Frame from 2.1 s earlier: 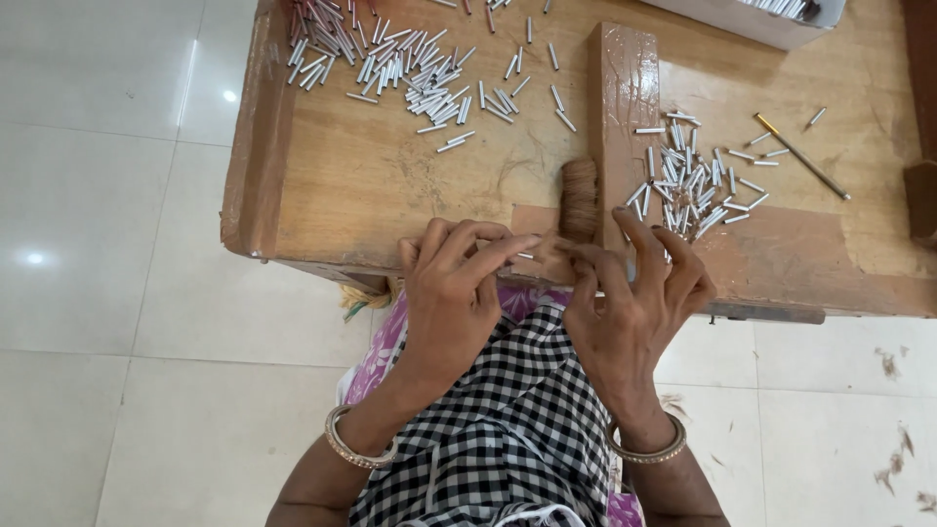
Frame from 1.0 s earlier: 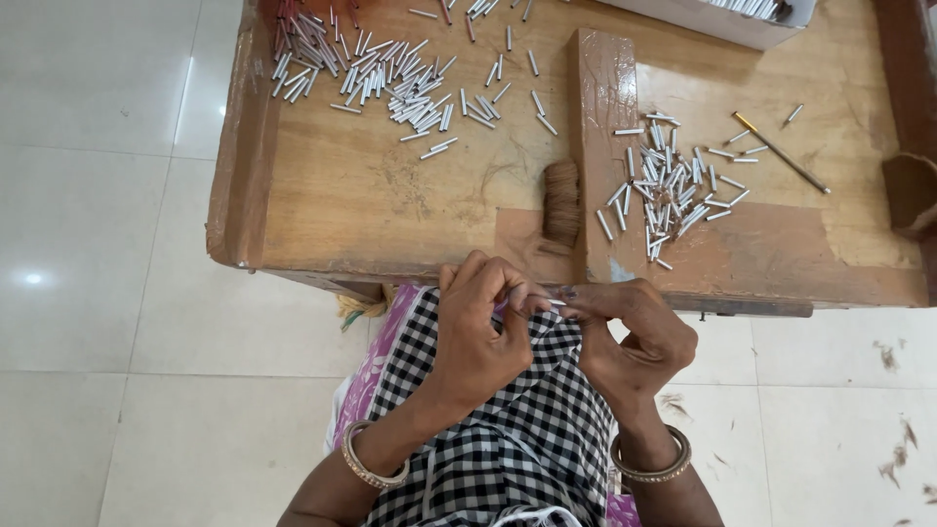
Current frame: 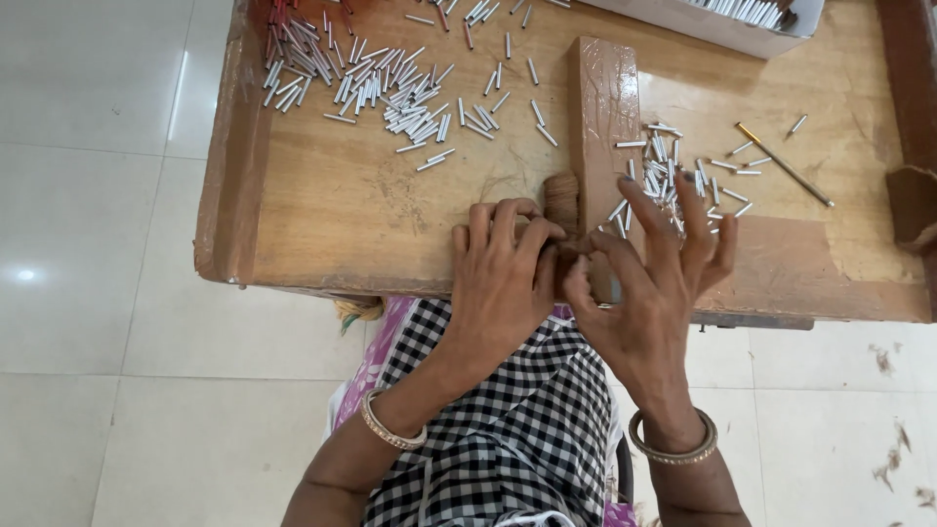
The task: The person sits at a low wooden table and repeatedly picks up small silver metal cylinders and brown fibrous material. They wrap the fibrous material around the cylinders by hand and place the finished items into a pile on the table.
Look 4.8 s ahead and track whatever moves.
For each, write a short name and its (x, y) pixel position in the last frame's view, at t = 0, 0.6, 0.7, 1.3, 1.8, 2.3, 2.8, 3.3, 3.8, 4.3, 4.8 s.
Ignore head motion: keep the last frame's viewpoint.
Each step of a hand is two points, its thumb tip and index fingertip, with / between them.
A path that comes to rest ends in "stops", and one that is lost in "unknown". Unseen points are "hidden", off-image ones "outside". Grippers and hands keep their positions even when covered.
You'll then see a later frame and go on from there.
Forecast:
small silver cylinder: (430, 164) (430, 164) (430, 164) (424, 180) (553, 305) (546, 291) (527, 292) (523, 284) (538, 317) (562, 317) hidden
tuft of brown fibre: (570, 252) (579, 279) (567, 277) (564, 274) (567, 297) (557, 290) hidden hidden hidden hidden hidden
left hand: (552, 254)/(553, 233) (571, 284)/(567, 276) (554, 276)/(563, 274) (449, 181)/(432, 164) (536, 288)/(538, 283) (511, 278)/(521, 266) (511, 276)/(510, 267) (508, 284)/(514, 275) (516, 305)/(526, 306) (540, 307)/(548, 296) (538, 278)/(535, 219)
right hand: (581, 263)/(590, 248) (599, 278)/(594, 271) (609, 274)/(596, 270) (604, 281)/(589, 270) (579, 293)/(584, 288) (585, 287)/(568, 272) (565, 291)/(543, 271) (585, 301)/(557, 298) (571, 309)/(555, 306) (586, 302)/(580, 308) (560, 253)/(562, 242)

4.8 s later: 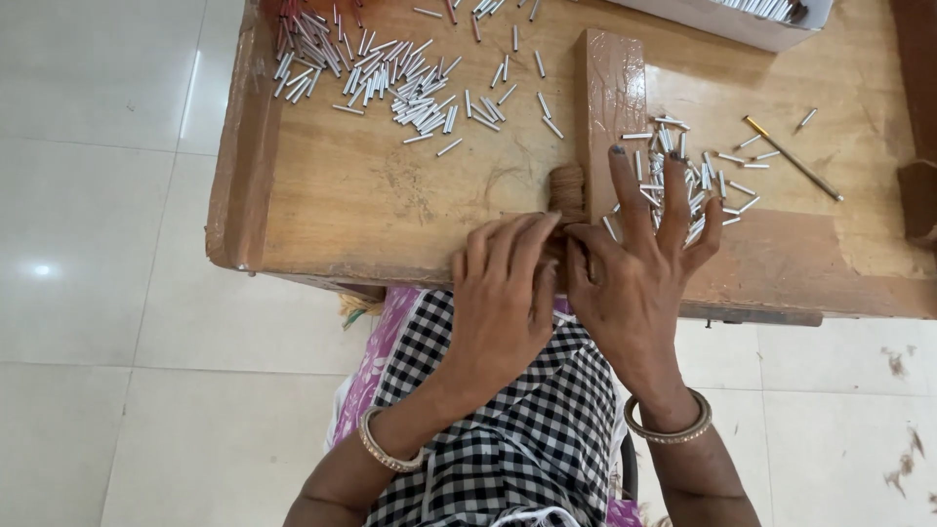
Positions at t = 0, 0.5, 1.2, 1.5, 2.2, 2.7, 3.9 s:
small silver cylinder: (448, 148) (448, 148) (448, 148) (448, 148) (582, 296) (565, 286) (561, 294)
tuft of brown fibre: (562, 231) (581, 259) (580, 282) (586, 287) (594, 296) (577, 289) hidden
left hand: (548, 273)/(545, 213) (564, 251)/(569, 221) (570, 282)/(581, 283) (577, 290)/(574, 280) (560, 288)/(563, 280) (544, 274)/(542, 272) (543, 275)/(545, 279)
right hand: (570, 248)/(572, 237) (598, 271)/(606, 259) (618, 271)/(606, 273) (614, 284)/(598, 274) (609, 290)/(606, 285) (599, 280)/(588, 265) (597, 286)/(584, 282)

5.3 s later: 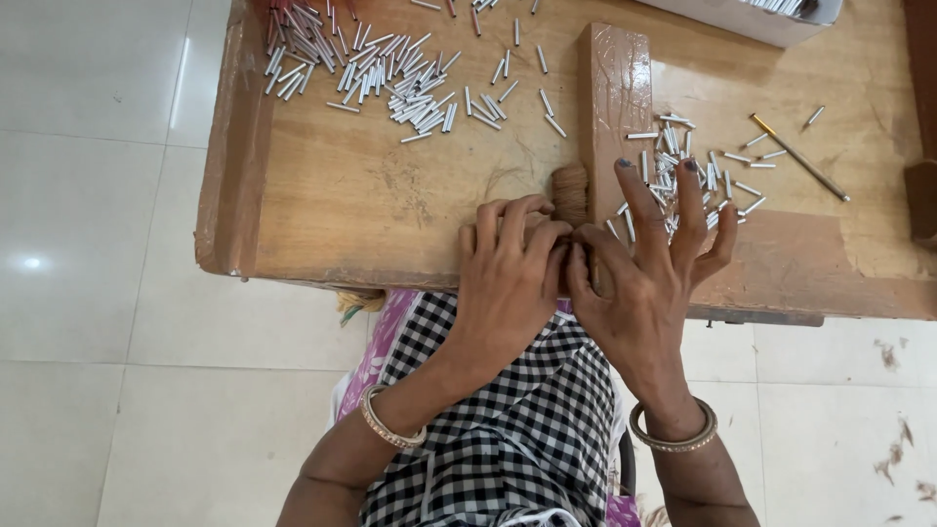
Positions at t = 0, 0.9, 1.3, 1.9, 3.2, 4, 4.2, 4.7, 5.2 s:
small silver cylinder: (416, 138) (416, 138) (416, 138) (557, 289) (547, 281) hidden hidden hidden hidden
tuft of brown fibre: (568, 239) (577, 279) (576, 285) (571, 285) hidden hidden hidden hidden hidden
tuft of brown fibre: hidden hidden hidden hidden hidden hidden (561, 219) (594, 258) (578, 276)
left hand: (559, 255)/(562, 225) (571, 285)/(570, 278) (563, 290)/(559, 281) (533, 276)/(539, 267) (513, 271)/(520, 261) (542, 276)/(522, 199) (544, 253)/(547, 203) (584, 262)/(576, 243) (562, 273)/(573, 271)
right hand: (579, 250)/(583, 245) (627, 273)/(613, 272) (610, 280)/(590, 273) (580, 283)/(587, 279) (579, 286)/(570, 251) (567, 233)/(565, 219) (565, 239)/(565, 224) (599, 264)/(608, 262) (621, 270)/(605, 265)

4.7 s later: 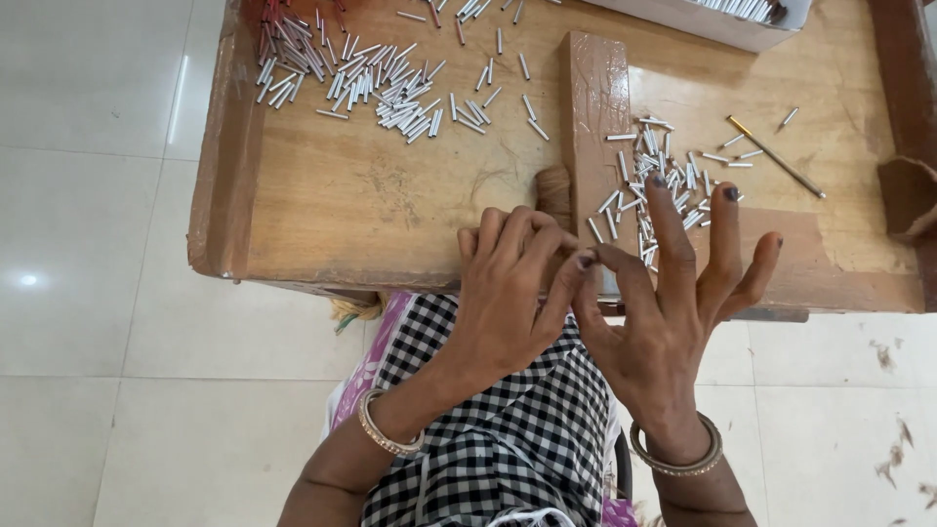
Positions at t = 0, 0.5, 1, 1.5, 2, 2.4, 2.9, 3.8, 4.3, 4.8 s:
small silver cylinder: hidden hidden hidden (461, 187) (577, 291) (566, 282) (554, 286) (562, 296) hidden hidden
tuft of brown fibre: (589, 256) (573, 273) (584, 269) (574, 274) (589, 294) (578, 288) hidden hidden hidden hidden
tuft of brown fibre: hidden hidden hidden hidden hidden hidden hidden hidden (562, 229) (586, 256)
left hand: (579, 259)/(571, 242) (558, 270)/(569, 268) (461, 154)/(457, 137) (439, 188)/(454, 179) (561, 282)/(555, 275) (537, 271)/(542, 264) (539, 275)/(533, 265) (545, 288)/(543, 292) (546, 270)/(537, 204) (561, 252)/(561, 222)
right hand: (594, 262)/(603, 259) (615, 267)/(599, 262) (616, 273)/(598, 256) (602, 279)/(593, 271) (610, 286)/(610, 283) (610, 283)/(596, 272) (589, 289)/(571, 267) (606, 289)/(593, 281) (569, 244)/(570, 235) (599, 263)/(603, 251)

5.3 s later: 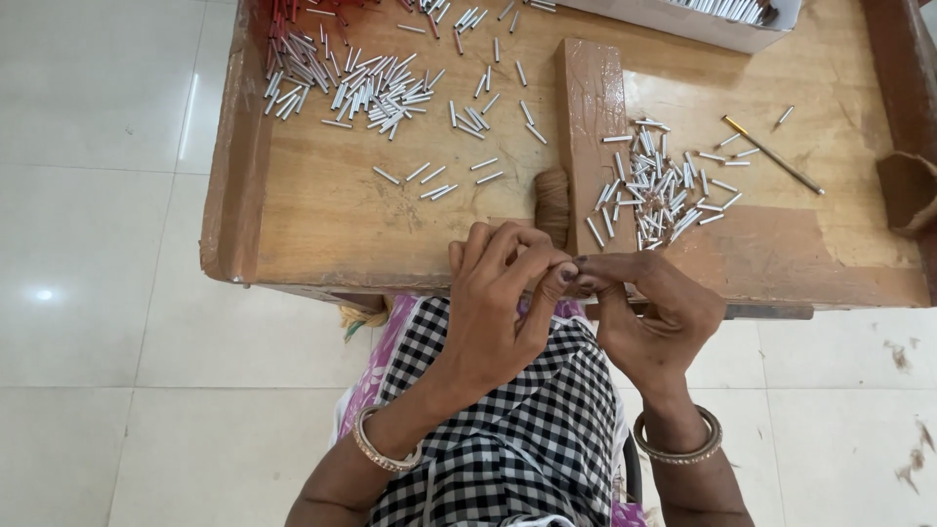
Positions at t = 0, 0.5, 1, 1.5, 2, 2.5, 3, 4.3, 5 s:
small silver cylinder: (385, 174) (385, 174) (520, 271) (544, 283) (538, 280) (538, 290) hidden hidden hidden
tuft of brown fibre: (577, 271) (552, 272) (537, 273) (558, 286) hidden hidden hidden hidden hidden
tuft of brown fibre: hidden hidden hidden hidden hidden hidden hidden (576, 271) (557, 275)
left hand: (566, 271)/(562, 263) (538, 280)/(531, 269) (497, 265)/(501, 255) (512, 282)/(522, 273) (521, 273)/(517, 266) (512, 278)/(514, 278) (547, 304)/(528, 231) (565, 273)/(558, 264) (427, 206)/(417, 199)
right hand: (605, 272)/(589, 261) (598, 272)/(576, 257) (559, 274)/(553, 272) (593, 281)/(573, 273) (569, 287)/(555, 263) (579, 280)/(564, 281) (563, 254)/(565, 239) (598, 270)/(591, 261) (595, 273)/(574, 265)

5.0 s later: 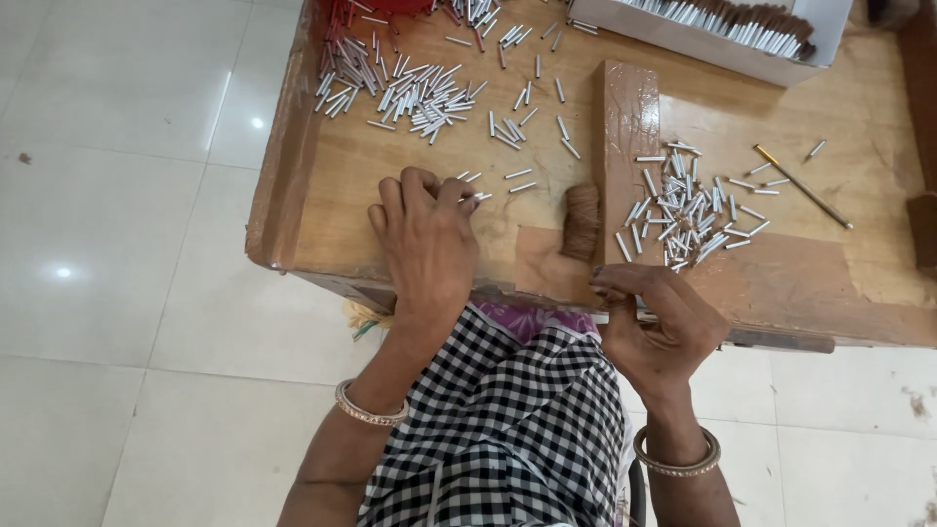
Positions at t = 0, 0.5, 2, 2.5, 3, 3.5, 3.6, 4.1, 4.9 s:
small silver cylinder: (470, 198) (603, 283) (579, 282) (582, 295) (591, 305) hidden hidden hidden hidden
tuft of brown fibre: (590, 280) (611, 292) hidden hidden hidden hidden hidden hidden hidden
tuft of brown fibre: hidden hidden hidden hidden hidden hidden (583, 235) (598, 256) (601, 283)
left hand: (467, 202)/(459, 195) (586, 281)/(582, 278) (547, 285)/(558, 280) (566, 288)/(569, 285) (557, 300)/(569, 301) (573, 295)/(560, 222) (564, 280)/(554, 211) (575, 259)/(576, 233) (590, 285)/(594, 280)
right hand: (628, 282)/(609, 270) (623, 290)/(626, 283) (589, 296)/(588, 294) (617, 296)/(601, 295) (609, 306)/(598, 302) (589, 260)/(596, 247) (587, 251)/(591, 242) (603, 270)/(614, 256) (645, 283)/(627, 274)

